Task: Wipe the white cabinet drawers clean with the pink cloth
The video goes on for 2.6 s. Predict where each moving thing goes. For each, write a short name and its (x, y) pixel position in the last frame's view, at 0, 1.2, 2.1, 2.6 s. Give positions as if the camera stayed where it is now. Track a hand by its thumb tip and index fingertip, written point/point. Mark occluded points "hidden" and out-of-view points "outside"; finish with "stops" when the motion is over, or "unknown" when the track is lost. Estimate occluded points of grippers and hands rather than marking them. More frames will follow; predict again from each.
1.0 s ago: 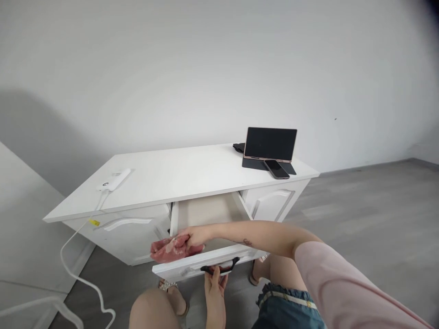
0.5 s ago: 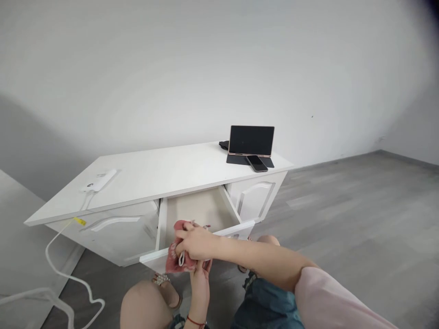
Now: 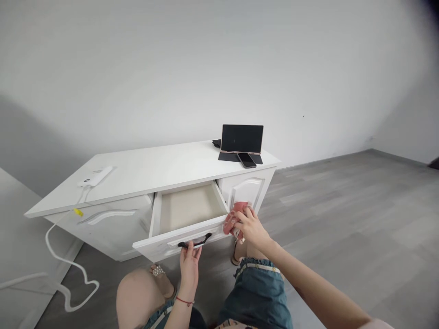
pink patterned cloth: (234, 218) (174, 237) (218, 240) (165, 257)
right hand: (236, 229)/(233, 227) (172, 254)/(172, 249) (216, 243)/(219, 236) (168, 254)/(172, 252)

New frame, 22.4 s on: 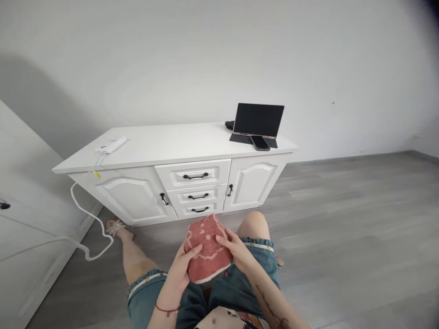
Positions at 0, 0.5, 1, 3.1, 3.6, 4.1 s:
pink patterned cloth: (206, 249) (210, 241) (210, 239) hidden (197, 180) (174, 201)
white drawer with black handle: (195, 174) (195, 174) (195, 174) (194, 191) (194, 206) (193, 207)
left hand: (202, 245)/(200, 235) (201, 241)/(189, 230) (200, 231)/(208, 228) (193, 197)/(192, 200) (193, 212)/(192, 214) (192, 212)/(190, 214)
right hand: (217, 238)/(214, 232) (219, 233)/(221, 232) (212, 224)/(207, 220) unknown

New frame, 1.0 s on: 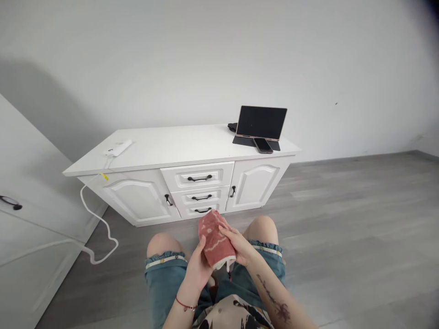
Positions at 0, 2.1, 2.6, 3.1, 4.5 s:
pink patterned cloth: (216, 240) hidden (202, 182) (180, 202) (192, 188)
white drawer with black handle: (199, 175) (199, 194) (200, 208) stops
left hand: (207, 233)/(214, 230) (199, 199)/(197, 202) (199, 213)/(198, 216) stops

